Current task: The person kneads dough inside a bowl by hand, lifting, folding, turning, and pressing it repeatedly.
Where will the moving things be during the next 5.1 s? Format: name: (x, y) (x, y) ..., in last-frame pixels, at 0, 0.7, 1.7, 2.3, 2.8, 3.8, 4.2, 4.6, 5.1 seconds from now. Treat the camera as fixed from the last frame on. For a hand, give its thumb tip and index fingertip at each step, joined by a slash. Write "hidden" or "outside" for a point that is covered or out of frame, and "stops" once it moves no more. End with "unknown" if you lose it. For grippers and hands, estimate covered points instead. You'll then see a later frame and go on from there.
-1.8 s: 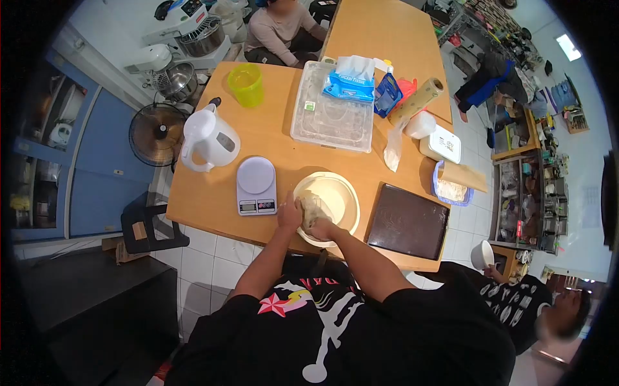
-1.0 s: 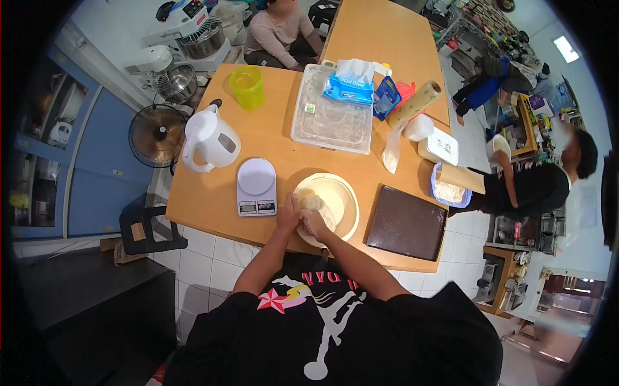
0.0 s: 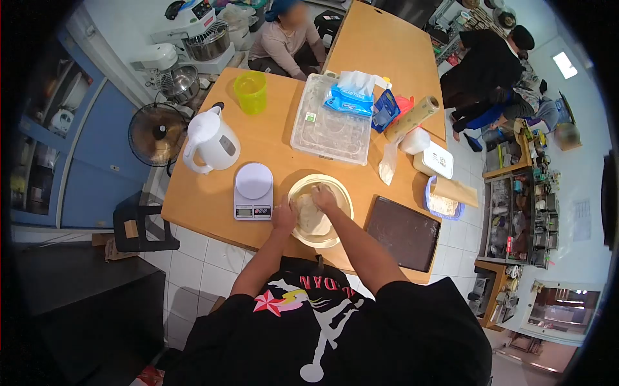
ball of pale dough: (313, 214) (311, 220) (313, 213) (314, 216) (322, 227) (318, 218) (320, 231) (318, 228) (317, 221)
right hand: (314, 187)/(317, 188) (310, 226)/(321, 204) (302, 192)/(308, 199) (303, 213)/(308, 212) (308, 232)/(318, 223) (316, 197)/(319, 200) (318, 224)/(326, 219) (307, 228)/(318, 220) (310, 203)/(319, 203)

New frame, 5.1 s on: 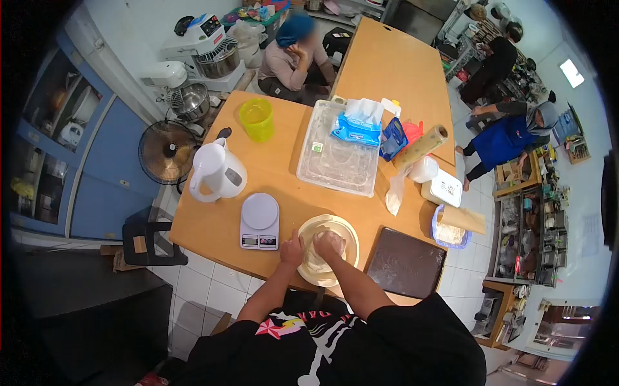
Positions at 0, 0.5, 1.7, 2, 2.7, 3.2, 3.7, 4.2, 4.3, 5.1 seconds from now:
ball of pale dough: (321, 253) (316, 257) (322, 249) (320, 245) (325, 244) (326, 243) (328, 251) (331, 282) (326, 270) (333, 277)
left hand: (301, 237)/(296, 232) (298, 233)/(293, 229) (298, 234)/(293, 231) (299, 234)/(293, 228) (322, 246)/(312, 235) (327, 237)/(314, 229) (320, 230)/(319, 228) (310, 255)/(329, 248) (298, 245)/(318, 245) (329, 234)/(338, 242)
right hand: (315, 235)/(325, 235) (319, 250)/(326, 245) (319, 232)/(326, 232) (320, 229)/(329, 231) (325, 245)/(343, 239) (332, 245)/(339, 234) (342, 233)/(334, 235) (362, 238)/(345, 247) (356, 234)/(347, 241) (370, 249)/(346, 242)

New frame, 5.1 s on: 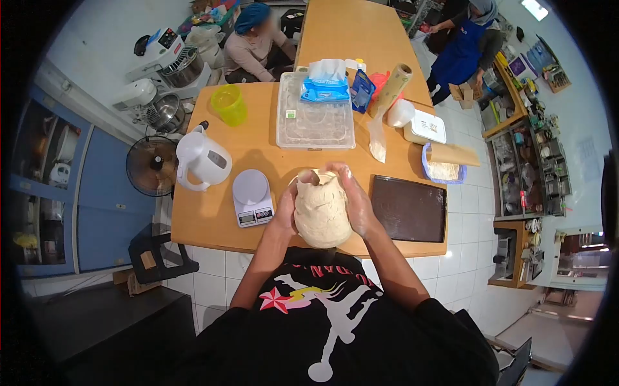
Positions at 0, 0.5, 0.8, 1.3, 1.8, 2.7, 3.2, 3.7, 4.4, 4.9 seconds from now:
ball of pale dough: (322, 212) (312, 203) (314, 190) (316, 198) (330, 212) (320, 213) (316, 183) (319, 190) (317, 215) (331, 215)
left hand: (309, 172)/(320, 179) (274, 178)/(298, 173) (283, 178)/(299, 169) (304, 177)/(303, 178) (306, 166)/(310, 174) (288, 190)/(321, 178) (288, 183)/(304, 175) (301, 167)/(311, 165) (299, 178)/(318, 182) (318, 191)/(336, 183)
right hand: (348, 167)/(324, 171) (335, 164)/(337, 160) (329, 187)/(335, 176) (322, 178)/(325, 176) (345, 186)/(319, 189) (329, 167)/(334, 147) (319, 186)/(334, 166) (331, 167)/(324, 167) (332, 176)/(325, 189) (346, 167)/(338, 163)

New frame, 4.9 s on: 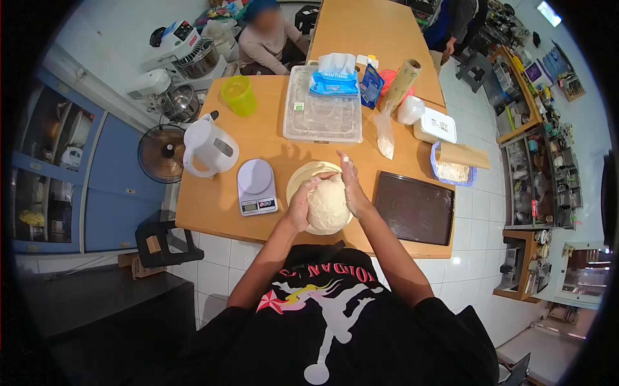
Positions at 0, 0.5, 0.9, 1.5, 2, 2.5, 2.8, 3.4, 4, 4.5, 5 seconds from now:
ball of pale dough: (328, 206) (313, 185) (321, 176) (326, 195) (317, 211) (313, 206) (306, 192) (316, 187) (318, 196) (313, 205) (318, 205)
left hand: (314, 179)/(334, 174) (285, 165)/(311, 159) (324, 164)/(316, 151) (302, 161)/(314, 166) (307, 163)/(322, 167) (281, 178)/(312, 172) (275, 172)/(299, 170) (297, 169)/(302, 172) (291, 171)/(298, 173) (294, 166)/(312, 168) (298, 176)/(318, 176)
right hand: (345, 158)/(340, 155) (317, 188)/(331, 169) (331, 172)/(335, 161) (335, 162)/(319, 168) (329, 182)/(314, 188) (325, 159)/(334, 147) (318, 181)/(319, 177) (332, 177)/(334, 165) (336, 165)/(320, 166) (327, 174)/(308, 181) (328, 161)/(340, 151)

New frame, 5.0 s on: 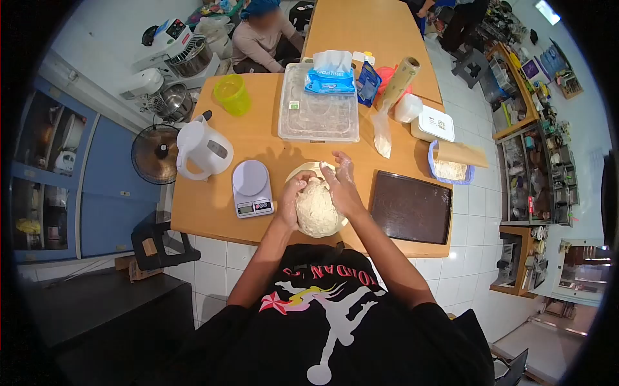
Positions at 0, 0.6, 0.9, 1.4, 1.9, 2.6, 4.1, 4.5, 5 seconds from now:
ball of pale dough: (316, 209) (317, 184) (314, 188) (323, 198) (320, 201) (309, 200) (324, 200) (330, 202) (327, 207)
left hand: (295, 180)/(316, 180) (293, 171)/(295, 171) (318, 177)/(305, 165) (300, 169)/(322, 168) (299, 163)/(313, 154) (284, 165)/(312, 169) (303, 167)/(314, 170) (306, 172)/(327, 158) (304, 175)/(317, 176)
right hand: (326, 164)/(338, 153) (324, 187)/(333, 174) (325, 187)/(327, 173) (342, 180)/(314, 174) (334, 186)/(317, 174) (322, 163)/(331, 140) (342, 169)/(314, 172) (347, 163)/(319, 169) (343, 151)/(335, 157)

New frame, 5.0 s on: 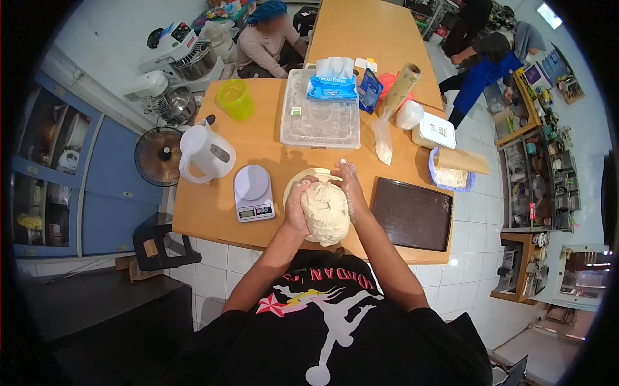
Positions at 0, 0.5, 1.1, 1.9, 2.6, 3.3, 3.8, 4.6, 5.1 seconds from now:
ball of pale dough: (326, 212) (320, 191) (326, 209) (318, 213) (313, 198) (318, 212) (312, 209) (307, 193) (309, 192)
left hand: (303, 181)/(317, 182) (295, 169)/(288, 164) (307, 178)/(323, 177) (305, 185)/(326, 175) (290, 180)/(305, 179) (293, 174)/(296, 187) (294, 171)/(321, 161) (281, 179)/(295, 175) (296, 174)/(300, 177)
right hand: (343, 158)/(335, 163) (335, 177)/(333, 174) (338, 171)/(330, 184) (343, 166)/(324, 163) (312, 198)/(325, 178) (323, 179)/(307, 192) (329, 175)/(315, 172) (325, 185)/(322, 185) (315, 188)/(323, 176)

